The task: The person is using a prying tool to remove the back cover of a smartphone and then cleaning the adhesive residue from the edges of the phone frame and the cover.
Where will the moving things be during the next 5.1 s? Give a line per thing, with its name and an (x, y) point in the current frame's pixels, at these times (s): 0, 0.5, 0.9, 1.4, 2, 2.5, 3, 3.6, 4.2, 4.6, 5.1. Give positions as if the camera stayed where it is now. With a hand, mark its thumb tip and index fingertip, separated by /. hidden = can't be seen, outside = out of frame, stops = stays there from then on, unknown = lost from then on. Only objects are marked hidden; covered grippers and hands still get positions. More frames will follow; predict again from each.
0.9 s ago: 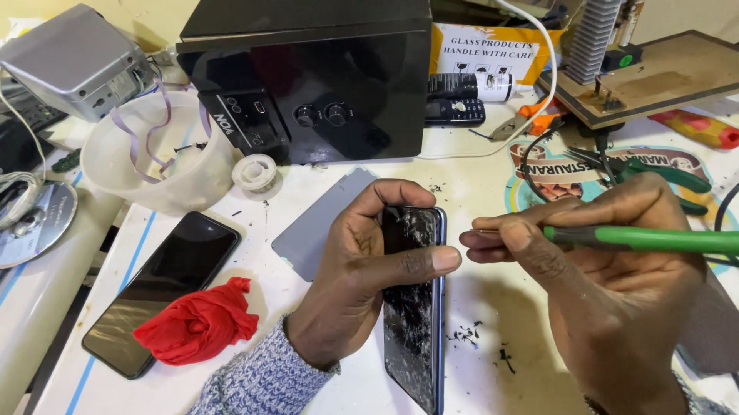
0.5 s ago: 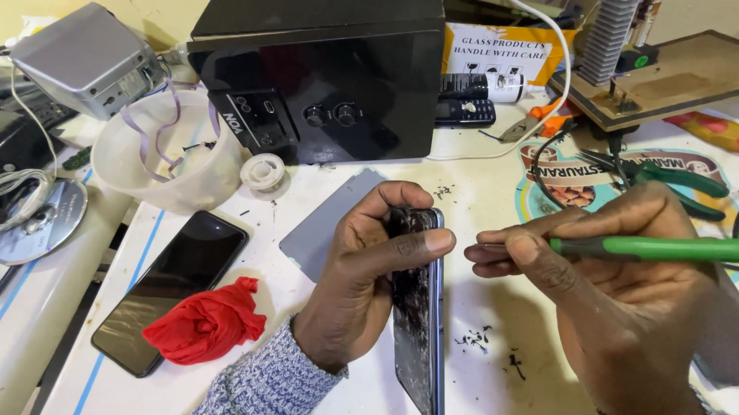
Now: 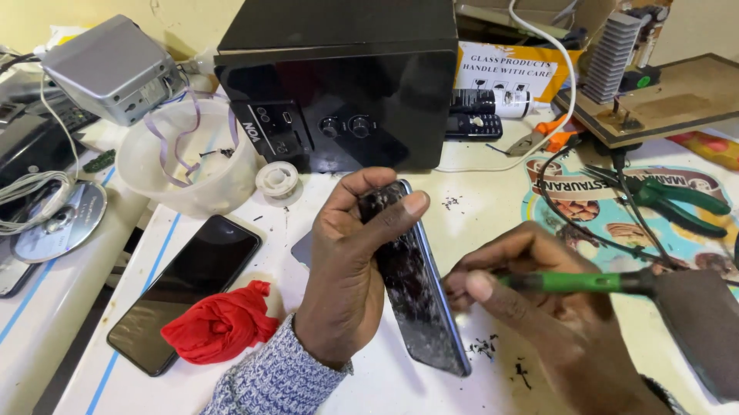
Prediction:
cracked smartphone without back cover: (413, 280) (456, 232) (463, 242) (470, 239) (462, 227) (470, 268) (460, 266) (445, 268) (416, 260) (408, 250) (395, 245)
green-handled screwdriver: (560, 281) (549, 264) (541, 265) (538, 269) (594, 293) (549, 356) (544, 356) (611, 345) (643, 341) (599, 309) (528, 329)
left hand: (417, 202)/(390, 177) (450, 238)/(418, 120) (477, 276)/(424, 120) (440, 208)/(413, 126) (416, 205)/(433, 174) (477, 280)/(462, 184) (437, 214)/(450, 165) (411, 202)/(439, 158) (378, 176)/(476, 170) (359, 171)/(411, 165) (331, 178)/(404, 209)
right hand: (465, 289)/(469, 268) (495, 246)/(481, 237) (496, 260)/(488, 264) (490, 251)/(451, 257) (507, 243)/(508, 232) (468, 305)/(484, 283) (463, 308)/(481, 282) (553, 275)/(522, 253) (580, 265)/(547, 250) (525, 262)/(496, 250) (455, 316)/(453, 273)

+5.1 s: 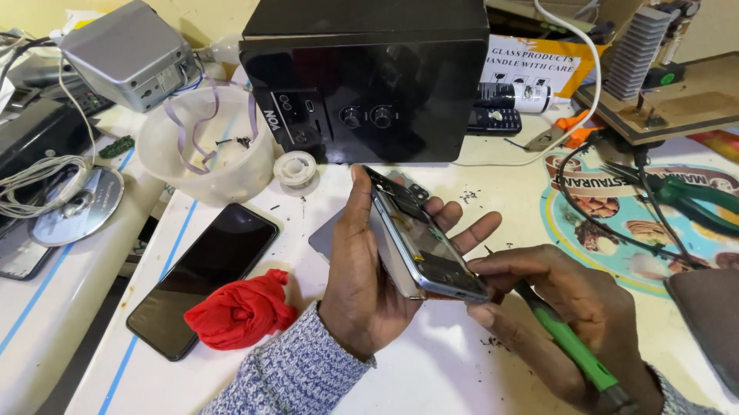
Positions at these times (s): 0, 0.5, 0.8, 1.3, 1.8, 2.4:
cracked smartphone without back cover: (420, 240) (434, 231) (449, 252) (439, 251) (461, 219) (456, 247)
green-handled screwdriver: (557, 326) (551, 333) (534, 332) (526, 340) (542, 282) (613, 266)
left hand: (356, 171)/(430, 204) (425, 177)/(437, 174) (441, 186)/(450, 190) (430, 187)/(437, 187) (461, 202)/(424, 110) (459, 199)/(440, 126)
right hand: (480, 313)/(478, 270) (467, 346)/(474, 282) (437, 359)/(453, 307) (446, 368)/(490, 307) (488, 272)/(475, 239) (623, 210)/(538, 227)

